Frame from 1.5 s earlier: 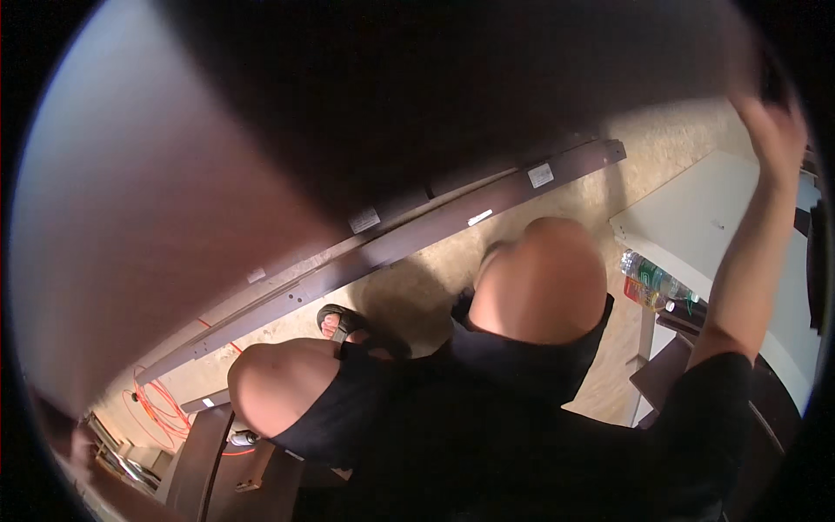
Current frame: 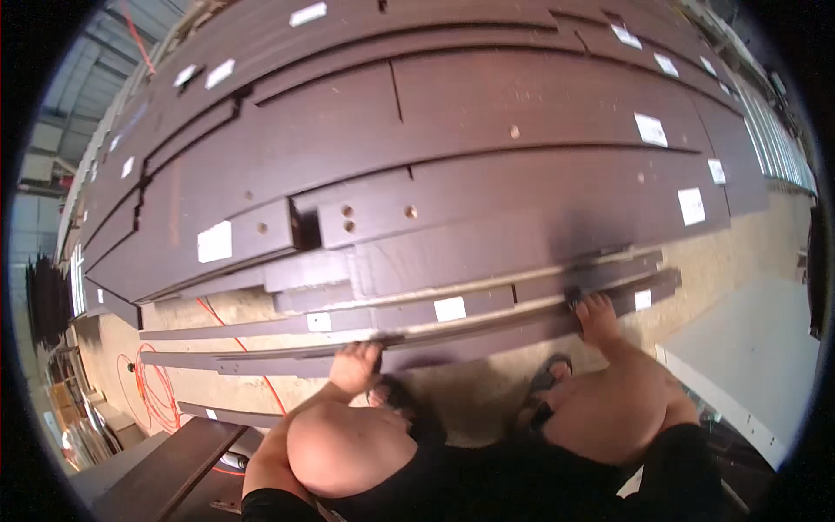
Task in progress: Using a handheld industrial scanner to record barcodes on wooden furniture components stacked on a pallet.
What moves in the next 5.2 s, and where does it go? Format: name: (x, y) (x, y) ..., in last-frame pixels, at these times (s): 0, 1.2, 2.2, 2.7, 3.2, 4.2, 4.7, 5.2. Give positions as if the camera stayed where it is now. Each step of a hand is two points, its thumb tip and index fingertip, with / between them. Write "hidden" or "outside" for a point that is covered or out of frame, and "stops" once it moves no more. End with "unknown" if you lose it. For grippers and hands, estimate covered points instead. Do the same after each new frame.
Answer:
black ring barcode scanner: (574, 299) (692, 319) (773, 223) (779, 216) hidden (608, 331) (588, 320) (584, 329)
long narrow brown strip: (463, 339) (525, 332) (525, 332) (525, 332) (525, 332) hidden hidden hidden
brown labelled plank: hidden (607, 41) (680, 75) (662, 88) (711, 153) (586, 372) (580, 349) (567, 354)
left hand: (374, 375)/(373, 348) (404, 83)/(403, 31) (565, 59)/(558, 20) (423, 130)/(434, 36) (323, 240)/(333, 125) (368, 432)/(331, 362) (367, 412)/(335, 349) (360, 414)/(327, 354)
right hand: (579, 324)/(577, 307) (655, 333)/(681, 318) (762, 235)/(755, 227) (765, 253)/(766, 230) (746, 215)/(777, 153) (586, 391)/(620, 360) (572, 379)/(600, 348) (574, 381)/(606, 357)

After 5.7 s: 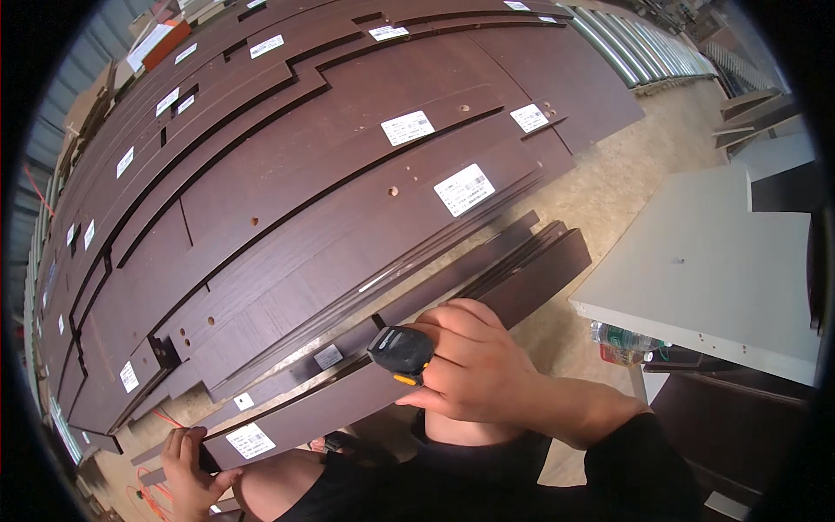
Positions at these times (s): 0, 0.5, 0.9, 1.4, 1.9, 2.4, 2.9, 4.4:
black ring barcode scanner: (401, 354) (426, 347) (421, 359) (443, 338) (449, 337) (470, 325) (494, 297) (450, 317)
brown labelled plank: (368, 388) (318, 417) (318, 419) (276, 404) (271, 420) (282, 419) (297, 387) hidden
left hand: (250, 470)/(204, 434) (317, 445)/(288, 404) (311, 445)/(290, 401) (270, 435)/(259, 402) (281, 456)/(260, 431) (283, 446)/(284, 438) (287, 419)/(273, 391) (164, 222)/(147, 202)
right hand: (417, 401)/(432, 367) (406, 408)/(411, 365) (408, 409)/(403, 372) (438, 383)/(417, 349) (432, 392)/(417, 357) (462, 386)/(443, 341) (484, 353)/(469, 313) (428, 369)/(432, 339)

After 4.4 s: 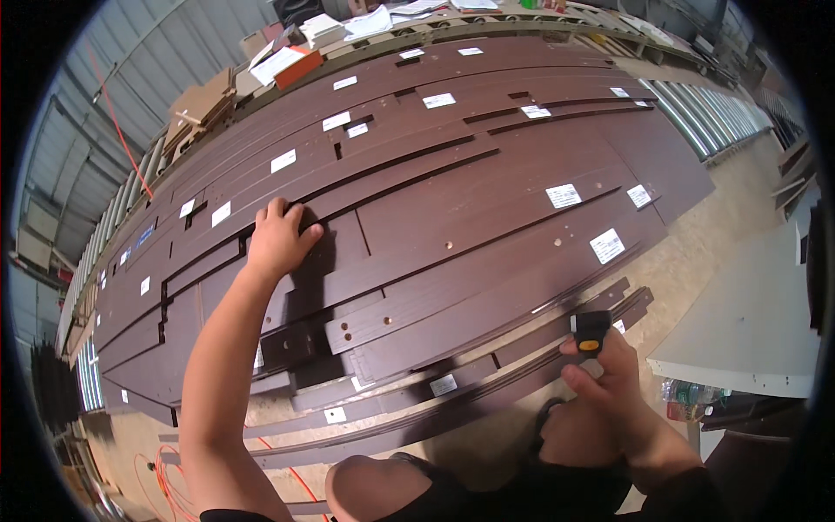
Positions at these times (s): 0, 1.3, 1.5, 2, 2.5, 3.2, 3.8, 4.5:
black ring barcode scanner: (590, 331) (516, 413) (519, 408) (537, 375) (438, 391) (464, 266) (514, 247) (562, 237)
brown plank with end holes: (372, 191) (465, 288) (471, 287) (467, 293) (488, 377) (486, 286) (490, 290) (489, 299)
brown labelled plank: (359, 167) (359, 167) (359, 167) (359, 167) (359, 167) (359, 167) (359, 167) (335, 176)
left hand: (317, 230)/(297, 207) (405, 287)/(437, 321) (421, 278)/(455, 314) (408, 299)/(433, 324) (365, 481)/(336, 426) (384, 379)/(362, 327) (432, 364)/(426, 306) (292, 213)/(280, 187)
right hand: (569, 374)/(574, 349) (498, 454)/(496, 423) (501, 448)/(497, 418) (502, 439)/(509, 393) (475, 417)/(464, 395) (493, 306)/(479, 290) (538, 294)/(527, 270) (547, 314)/(544, 241)

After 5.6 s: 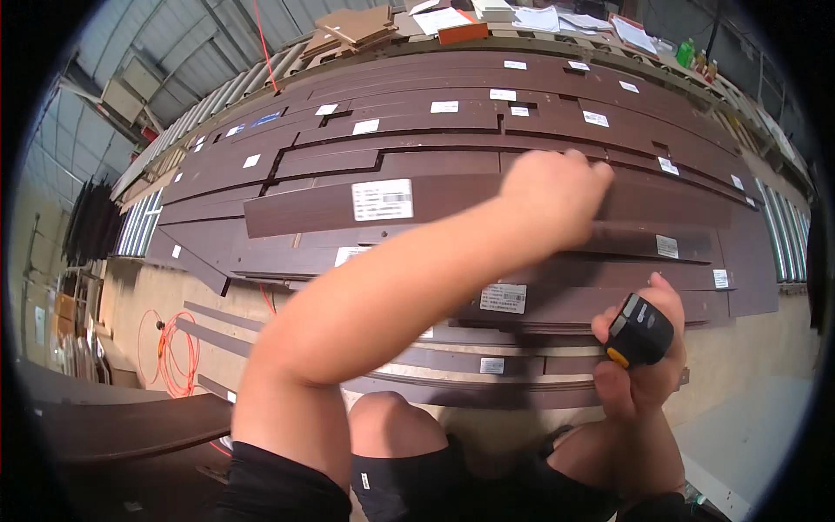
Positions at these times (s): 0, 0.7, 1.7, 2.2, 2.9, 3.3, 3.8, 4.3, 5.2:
black ring barcode scanner: (638, 331) (584, 246) (626, 367) (582, 390) (662, 379) (663, 406) (730, 334) (673, 304) (656, 295)
brown labelled plank: (489, 198) (513, 216) (526, 392) (529, 400) (557, 398) stops
short brown labelled slat: hidden hidden hidden hidden (584, 149) (548, 138) (580, 164) (603, 258) (587, 254)
left hand: (579, 223)/(583, 183) (619, 233)/(617, 215) (397, 397)/(408, 366) (419, 409)/(431, 381) (436, 287)/(434, 282) (523, 149)/(517, 113) (504, 165)/(504, 155) (482, 271)/(499, 271) (482, 275)/(480, 266)
right hand: (593, 364)/(604, 333) (570, 309)/(567, 268) (612, 412)/(619, 384) (577, 416)/(584, 402) (636, 400)/(647, 384) (623, 434)/(640, 386) (694, 363)/(696, 338) (659, 331)/(657, 320) (624, 329)/(633, 322)

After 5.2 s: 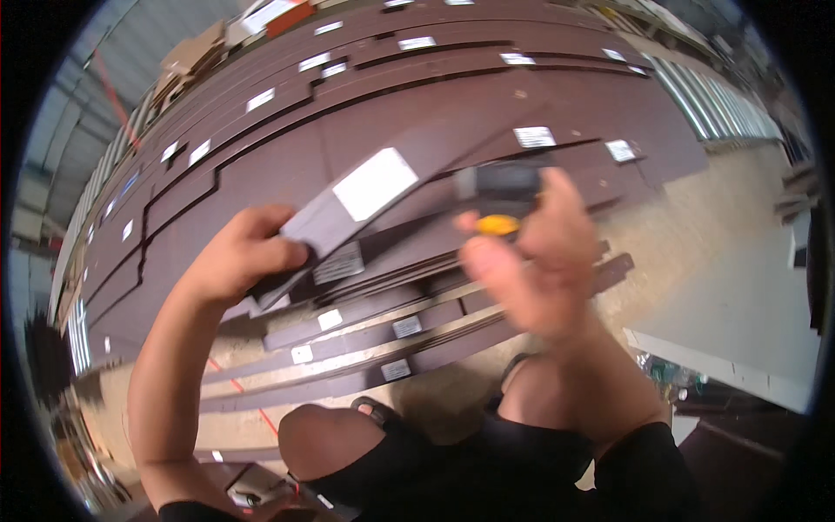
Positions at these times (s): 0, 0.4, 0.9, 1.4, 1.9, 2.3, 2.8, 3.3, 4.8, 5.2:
black ring barcode scanner: (501, 196) (349, 377) (377, 421) (392, 403) (405, 378) (400, 375) (398, 377) (378, 388) (374, 447) (389, 438)
short brown labelled slat: (378, 185) (441, 120) (198, 164) (114, 235) (89, 307) (143, 258) (91, 308) (116, 329) (402, 309) hidden
left hand: (301, 254)/(312, 243) (325, 266)/(306, 204) (200, 223)/(210, 208) (153, 297)/(160, 253) (152, 355)/(136, 312) (173, 335)/(152, 305) (174, 373)/(152, 333) (154, 375)/(148, 330) (372, 329)/(362, 298) (338, 385)/(350, 379)
right hand: (467, 254)/(483, 241) (378, 426)/(400, 391) (411, 453)/(421, 418) (419, 434)/(430, 400) (428, 419)/(432, 378) (422, 415)/(426, 374) (421, 417)/(428, 372) (405, 427)/(422, 386) (407, 500)/(406, 460) (435, 514)/(439, 463)

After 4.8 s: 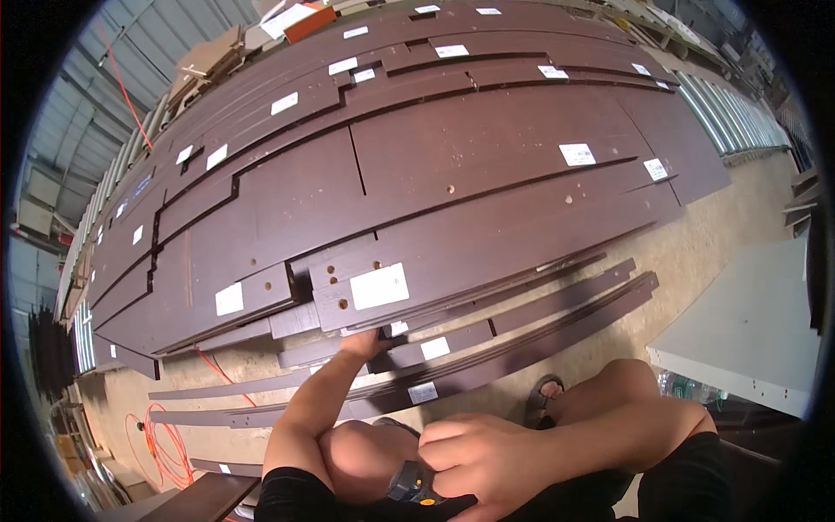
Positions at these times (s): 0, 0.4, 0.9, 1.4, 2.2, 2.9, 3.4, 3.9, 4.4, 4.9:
black ring barcode scanner: (415, 484) (447, 483) (643, 382) (667, 244) (638, 210) (431, 378) (563, 310) (711, 240) (679, 180) (683, 169)
short brown labelled slat: (496, 74) (496, 74) (487, 73) (477, 101) (375, 165) (329, 183) (344, 182) stops
long brown labelled plank: (594, 61) (594, 61) (594, 61) (594, 61) (594, 61) (594, 61) (594, 61) (589, 63) (597, 71) (521, 76)
left hand: (391, 348)/(380, 315) (370, 417)/(382, 410) (514, 91)/(500, 58) (491, 117)/(489, 83) (362, 200)/(384, 122) (336, 194)/(332, 154) (464, 98)/(460, 68) (542, 66)/(543, 51) (494, 74)/(504, 60) (359, 125)/(354, 75)
right hand: outside/(450, 497) outside/(499, 504) (677, 487)/(650, 449) (691, 300)/(662, 269) (611, 253)/(611, 232) (445, 438)/(482, 395) (571, 383)/(582, 339) (731, 279)/(713, 262) (703, 216)/(680, 205) (676, 184)/(656, 176)

